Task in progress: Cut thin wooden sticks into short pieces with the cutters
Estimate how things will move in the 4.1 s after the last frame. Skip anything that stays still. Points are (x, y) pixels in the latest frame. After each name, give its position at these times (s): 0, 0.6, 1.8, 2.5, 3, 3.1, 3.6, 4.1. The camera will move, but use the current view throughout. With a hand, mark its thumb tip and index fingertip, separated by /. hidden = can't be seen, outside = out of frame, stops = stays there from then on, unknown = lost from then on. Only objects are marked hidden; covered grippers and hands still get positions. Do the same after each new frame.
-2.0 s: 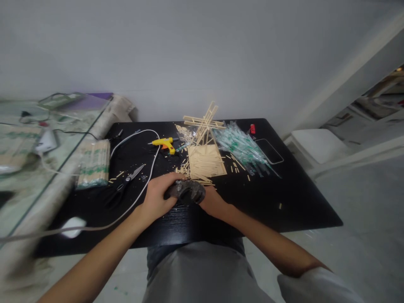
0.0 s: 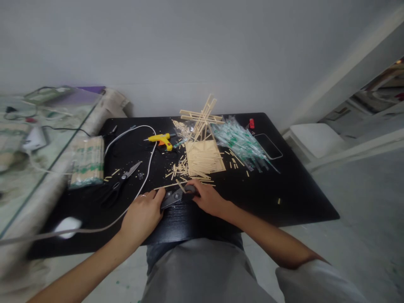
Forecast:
dark metal cutters: (177, 196) (167, 190) (185, 197) (163, 170) (158, 165) (160, 166) (185, 172) (190, 179)
thin wooden stick: (181, 186) (167, 168) (192, 187) (187, 184) (179, 192) (181, 194) (190, 193) hidden
short wooden stick piece: hidden (200, 188) (200, 208) (197, 214) (200, 210) (199, 209) (193, 197) hidden
left hand: (155, 204)/(162, 196) (167, 192)/(164, 188) (183, 198)/(173, 207) (172, 180)/(168, 184) (172, 176)/(170, 178) (174, 177)/(171, 180) (189, 182)/(187, 183) (187, 186)/(188, 186)
right hand: (190, 195)/(185, 187) (202, 196)/(202, 194) (194, 207)/(188, 188) (190, 212)/(185, 196) (194, 212)/(191, 191) (194, 211)/(193, 196) (188, 197)/(190, 190) (187, 192)/(187, 188)

